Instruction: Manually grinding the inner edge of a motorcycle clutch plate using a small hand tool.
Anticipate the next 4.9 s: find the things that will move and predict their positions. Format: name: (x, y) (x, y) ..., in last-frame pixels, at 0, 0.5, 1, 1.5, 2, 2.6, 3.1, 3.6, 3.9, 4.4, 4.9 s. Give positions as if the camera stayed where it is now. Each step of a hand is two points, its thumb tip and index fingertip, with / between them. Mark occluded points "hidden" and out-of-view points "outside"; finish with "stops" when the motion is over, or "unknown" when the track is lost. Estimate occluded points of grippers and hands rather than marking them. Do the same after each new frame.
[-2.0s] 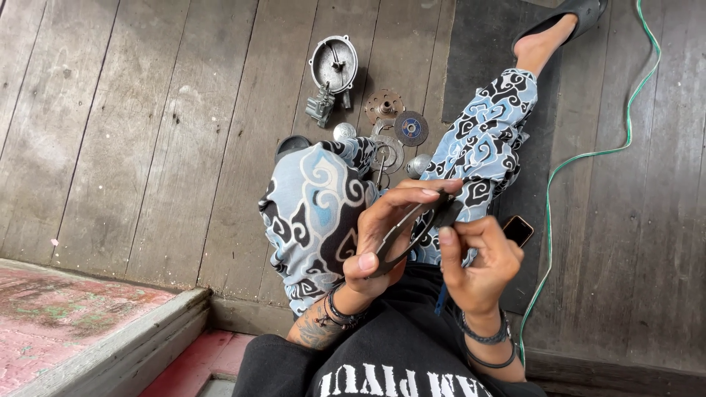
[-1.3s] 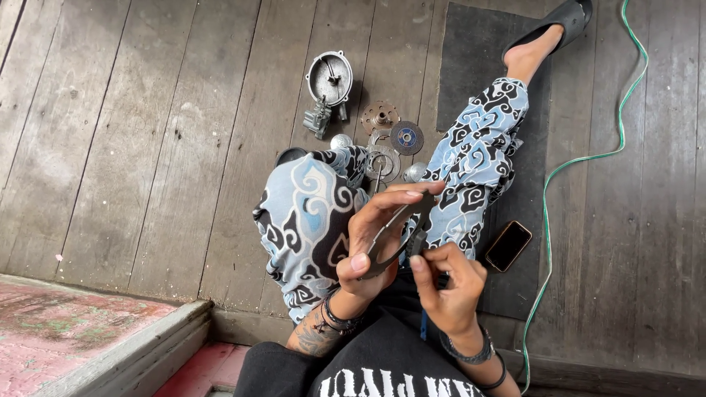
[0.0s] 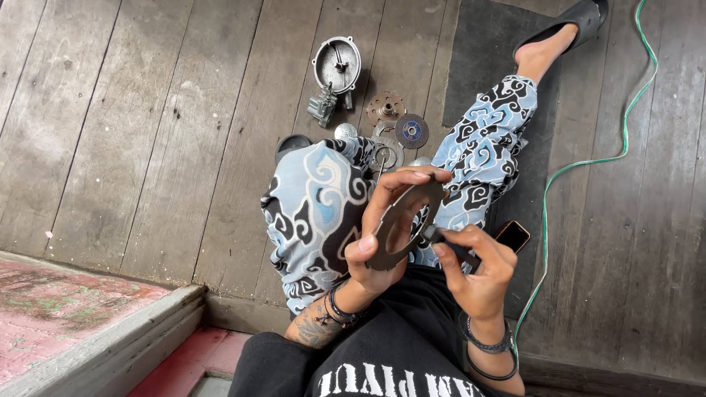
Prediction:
small dark grinding stone tool: (439, 238) (393, 265) (414, 253) (391, 252) (411, 229) (425, 228) (423, 237) (404, 257) (391, 270) (401, 262) (414, 257)
left hand: (378, 244)/(428, 179) (371, 236)/(418, 173) (372, 233)/(416, 168) (375, 236)/(416, 169) (382, 238)/(424, 170) (389, 240)/(434, 181) (393, 252)/(435, 189) (387, 245)/(431, 188) (377, 236)/(427, 179) (369, 238)/(421, 175) (372, 239)/(422, 176)
right hand: (432, 243)/(444, 239) (394, 269)/(403, 262) (409, 260)/(418, 252) (392, 255)/(402, 247) (406, 230)/(411, 221) (421, 235)/(434, 233) (418, 244)/(430, 238) (401, 261)/(412, 251) (392, 276)/(401, 270) (400, 269)/(412, 266) (409, 265)/(419, 257)

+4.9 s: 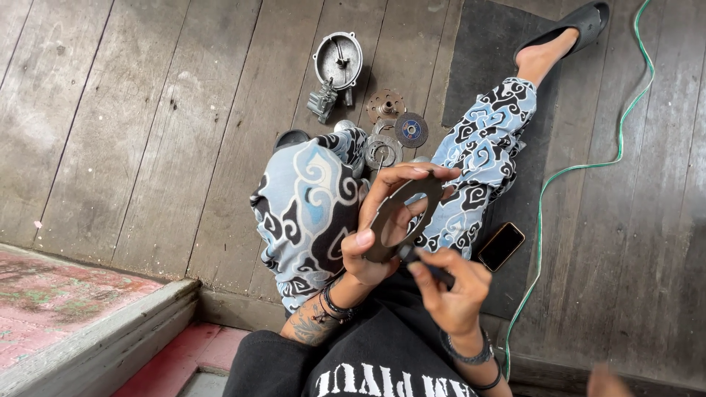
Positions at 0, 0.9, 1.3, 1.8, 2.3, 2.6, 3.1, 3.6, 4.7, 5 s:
dark ring-shaped clutch plate: (404, 217) (410, 224) (418, 228) (426, 236) (422, 236) (429, 237) (437, 230) (440, 234) (444, 239) (447, 244)
small dark grinding stone tool: (413, 256) (435, 231) (438, 225) (463, 213) (456, 214) (466, 213) (462, 215) (448, 233) (457, 235) (484, 221)
left hand: (375, 237)/(427, 174) (376, 253)/(434, 187) (385, 264)/(440, 197) (394, 275)/(453, 210) (392, 275)/(452, 207) (399, 278)/(461, 210) (412, 272)/(474, 200) (427, 271)/(476, 193) (424, 277)/(487, 203) (428, 284)/(489, 208)
right hand: (408, 264)/(417, 257) (435, 232)/(442, 234) (440, 230)/(442, 236) (465, 223)/(463, 229) (455, 224)/(455, 232) (468, 222)/(466, 231) (459, 225)/(457, 230) (443, 241)/(449, 250) (452, 244)/(459, 249) (482, 236)/(481, 242)

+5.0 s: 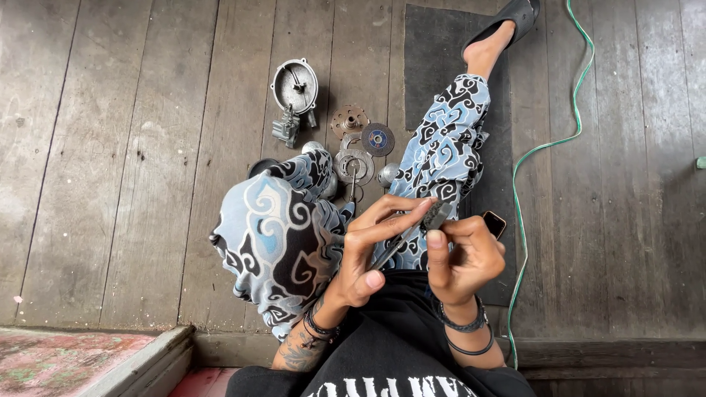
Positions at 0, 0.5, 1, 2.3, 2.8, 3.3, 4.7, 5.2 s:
small dark grinding stone tool: (436, 216) (424, 229) (399, 251) (421, 240) (399, 247) (407, 244) (403, 246) (420, 235)
right hand: (434, 231)/(438, 236) (419, 239)/(425, 243) (397, 257)/(404, 263) (415, 254)/(422, 255) (396, 256)/(405, 258) (400, 256)/(411, 258) (404, 260)/(411, 259) (415, 251)/(425, 251)

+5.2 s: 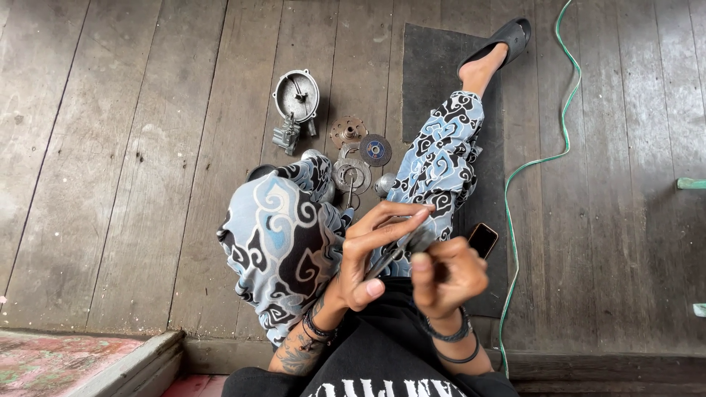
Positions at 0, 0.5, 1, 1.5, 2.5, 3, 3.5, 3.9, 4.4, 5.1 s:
small dark grinding stone tool: (419, 240) (428, 238) (419, 236) (408, 237) (391, 251) (393, 249) (413, 231) (390, 253) (383, 260) (410, 239)
left hand: (381, 294)/(428, 214) (380, 298)/(434, 217) (376, 290)/(429, 209) (382, 278)/(421, 211) (374, 280)/(421, 202) (373, 279)/(421, 203) (375, 286)/(423, 210) (367, 279)/(422, 205) (366, 276)/(421, 204) (382, 281)/(426, 220)
right hand: (415, 255)/(423, 256) (420, 254)/(429, 254) (412, 249)/(422, 253) (407, 251)/(411, 254) (389, 262)/(397, 263) (392, 260)/(400, 260) (412, 242)/(420, 246) (387, 262)/(394, 260) (380, 268)/(388, 267) (410, 253)/(417, 254)

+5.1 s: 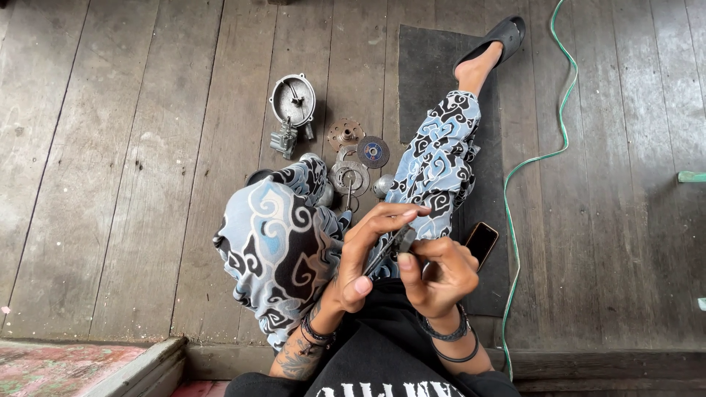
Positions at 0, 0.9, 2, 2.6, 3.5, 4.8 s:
dark ring-shaped clutch plate: (387, 249) (388, 243) (390, 248) (387, 245) (381, 240) (354, 231)
small dark grinding stone tool: (404, 240) (390, 246) (414, 228) (390, 246) (410, 214) (383, 238)
left hand: (374, 282)/(417, 221) (373, 277)/(417, 214) (374, 289)/(420, 211) (364, 285)/(416, 205) (364, 267)/(405, 203) (330, 254)/(366, 191)
right hand: (403, 254)/(411, 255) (389, 258)/(397, 262) (412, 241)/(418, 245) (388, 257)/(395, 257) (411, 225)/(412, 231) (384, 250)/(393, 253)

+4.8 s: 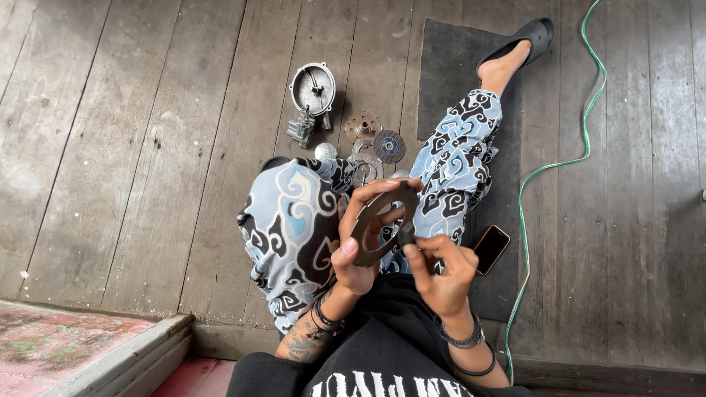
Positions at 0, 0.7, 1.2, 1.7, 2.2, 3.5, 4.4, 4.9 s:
dark ring-shaped clutch plate: (384, 224) (373, 222) (364, 215) (390, 223) (387, 243) (381, 241) (377, 243) (380, 250)
small dark grinding stone tool: (406, 234) (381, 261) (369, 260) (399, 257) (392, 283) (384, 295) (378, 297) (372, 294)
left hand: (360, 245)/(397, 184) (344, 243)/(388, 178) (346, 233)/(374, 165) (388, 250)/(408, 182) (383, 271)/(408, 212) (381, 265)/(410, 218) (375, 266)/(404, 219) (372, 265)/(405, 225)
right hand: (407, 246)/(416, 249) (381, 266)/(386, 267) (371, 259)/(371, 257) (394, 265)/(401, 259) (389, 284)/(396, 278) (385, 309)/(395, 304) (378, 310)/(388, 311) (374, 307)/(382, 304)

